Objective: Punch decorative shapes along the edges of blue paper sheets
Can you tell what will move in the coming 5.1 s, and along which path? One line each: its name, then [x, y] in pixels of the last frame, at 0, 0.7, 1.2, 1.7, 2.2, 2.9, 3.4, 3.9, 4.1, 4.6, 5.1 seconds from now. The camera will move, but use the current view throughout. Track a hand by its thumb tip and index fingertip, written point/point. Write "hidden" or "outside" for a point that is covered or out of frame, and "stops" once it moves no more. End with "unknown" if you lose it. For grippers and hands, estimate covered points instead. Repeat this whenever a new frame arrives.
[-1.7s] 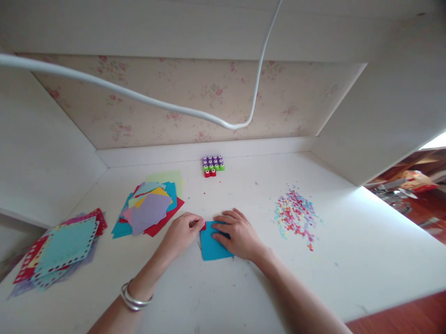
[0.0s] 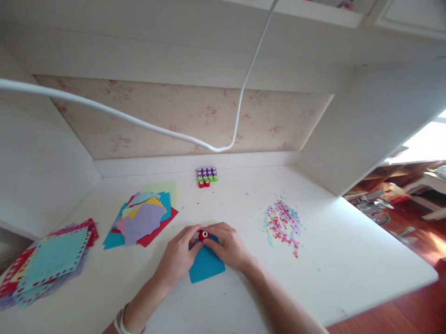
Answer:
blue paper square: [206, 261] [211, 252] [213, 251] [213, 242] [214, 241] [215, 237] [211, 238] [213, 244] stops
red craft punch: [203, 236] [248, 202] stops
red craft punch: [201, 184] [201, 184] [201, 184] [201, 183] [193, 197] [192, 231] [192, 231] stops
left hand: [199, 239]/[202, 227] [204, 253]/[208, 256] [202, 236]/[207, 236] [207, 191]/[207, 184] [196, 199]/[196, 193] [190, 234]/[194, 226] [189, 236]/[193, 227] [190, 235]/[195, 224] [189, 236]/[194, 227] stops
right hand: [206, 240]/[201, 232] [246, 202]/[247, 200] [218, 225]/[219, 215] [213, 231]/[210, 225] [213, 233]/[213, 222] [215, 231]/[215, 221] [211, 230]/[211, 220] [212, 230]/[211, 225] [211, 230]/[211, 226] stops

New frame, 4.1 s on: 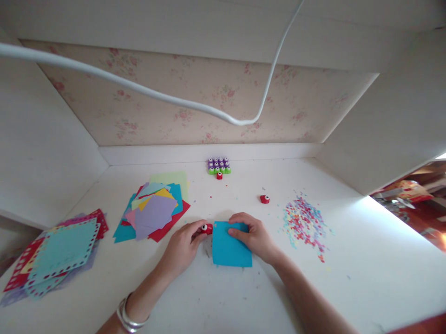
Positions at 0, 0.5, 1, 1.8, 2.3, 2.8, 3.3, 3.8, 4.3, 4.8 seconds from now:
red craft punch: [206, 228] [208, 231] [209, 231] [211, 234] [211, 234] [211, 234] [212, 233] [212, 230] [213, 229] [215, 234]
left hand: [204, 233]/[210, 223] [205, 235]/[211, 223] [206, 235]/[213, 226] [210, 238]/[214, 229] [210, 238]/[214, 231] [210, 239]/[212, 230] [209, 239]/[212, 229] [210, 239]/[213, 229] [210, 234]/[213, 228] [217, 228]/[217, 232]
right hand: [230, 229]/[229, 224] [229, 230]/[228, 226] [229, 230]/[228, 226] [228, 232]/[225, 227] [228, 231]/[225, 226] [226, 239]/[222, 230] [224, 244]/[221, 229] [225, 243]/[221, 229] [224, 243]/[221, 230] [224, 247]/[223, 233]

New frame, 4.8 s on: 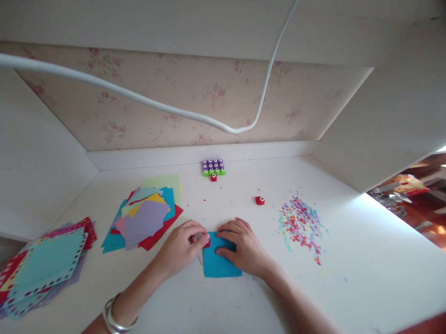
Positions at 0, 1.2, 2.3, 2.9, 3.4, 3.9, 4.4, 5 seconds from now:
blue paper square: [220, 257] [221, 257] [220, 264] [222, 258] [222, 258] [222, 258] [224, 249] [231, 238]
red craft punch: [206, 241] [188, 239] [245, 207] [268, 200] stops
left hand: [208, 235]/[210, 238] [192, 235]/[194, 239] [203, 261]/[209, 261] [208, 270]/[218, 264] [209, 270]/[219, 263] [209, 268]/[218, 266] [217, 262]/[224, 262] [214, 186]/[218, 178]
right hand: [216, 253]/[215, 238] [217, 254]/[216, 238] [247, 210]/[246, 205] [268, 198]/[269, 195] [270, 200]/[269, 195] [261, 206]/[261, 217] [225, 232]/[226, 217] [231, 226]/[234, 213]

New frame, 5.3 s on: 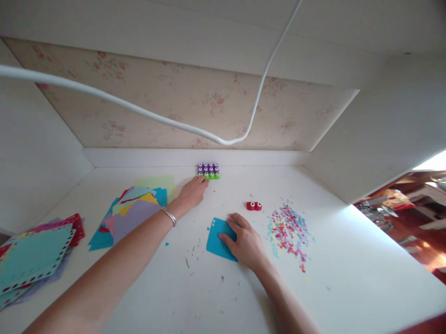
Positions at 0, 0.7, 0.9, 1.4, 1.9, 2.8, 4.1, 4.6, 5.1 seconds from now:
blue paper square: [222, 240] [222, 238] [222, 236] [222, 226] [217, 232] [207, 249] [201, 256] stops
red craft punch: [206, 182] [185, 245] [181, 249] [177, 248] [177, 247] [179, 245] stops
left hand: [210, 191]/[210, 183] [185, 247]/[191, 242] [182, 251]/[188, 244] [180, 254]/[181, 246] [181, 252]/[182, 240] stops
right hand: [222, 233]/[225, 220] [220, 229]/[223, 215] [219, 228]/[223, 222] [223, 228]/[225, 226] [219, 230]/[222, 219] [208, 245]/[208, 234] [205, 262]/[201, 245] stops

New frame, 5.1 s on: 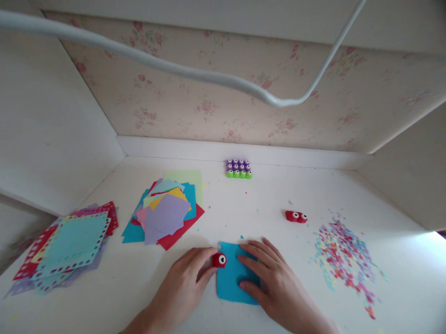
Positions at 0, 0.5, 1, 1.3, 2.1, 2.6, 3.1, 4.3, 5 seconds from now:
blue paper square: [236, 273] [236, 273] [236, 273] [236, 273] [236, 273] [236, 273] [235, 276] [253, 269] [255, 268]
red craft punch: [220, 261] [220, 261] [220, 261] [221, 261] [217, 263] [218, 260] [216, 261] [219, 260] [284, 233]
left hand: [216, 266]/[220, 252] [215, 267]/[220, 252] [220, 263]/[224, 251] [224, 255]/[225, 266] [218, 257]/[219, 261] [214, 267]/[226, 257] [212, 266]/[221, 257] [216, 270]/[220, 253] [218, 273]/[222, 255]
right hand: [244, 284]/[236, 261] [244, 285]/[235, 261] [243, 284]/[235, 262] [243, 286]/[235, 262] [241, 291]/[235, 265] [242, 289]/[235, 264] [240, 291]/[235, 254] [256, 255]/[252, 237] [294, 239]/[287, 228]

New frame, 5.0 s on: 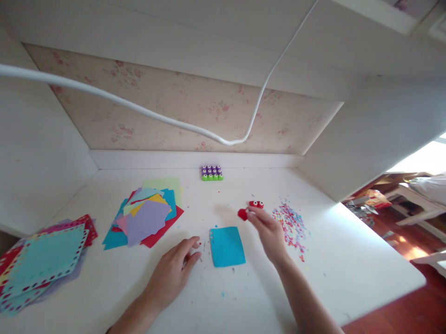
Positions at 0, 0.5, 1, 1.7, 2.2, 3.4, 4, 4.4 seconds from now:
blue paper square: [227, 246] [227, 246] [227, 246] [227, 246] [227, 246] [224, 244] [216, 268] [219, 267]
red craft punch: [243, 213] [268, 204] stops
green craft punch: [220, 177] [220, 177] [220, 177] [220, 179] [215, 192] [198, 248] [195, 247] [194, 246]
left hand: [197, 252]/[200, 239] [198, 253]/[202, 245] [197, 252]/[204, 248] [197, 253]/[204, 252] [194, 248]/[200, 246] [199, 252]/[201, 243] [201, 247]/[203, 261] [202, 257]/[201, 266]
right hand: [248, 214]/[245, 210] [269, 202]/[267, 201] [271, 201]/[268, 200] [215, 179]/[217, 174] [216, 193]/[216, 186] [231, 227]/[232, 229] [219, 240]/[221, 243] [219, 240]/[222, 243]

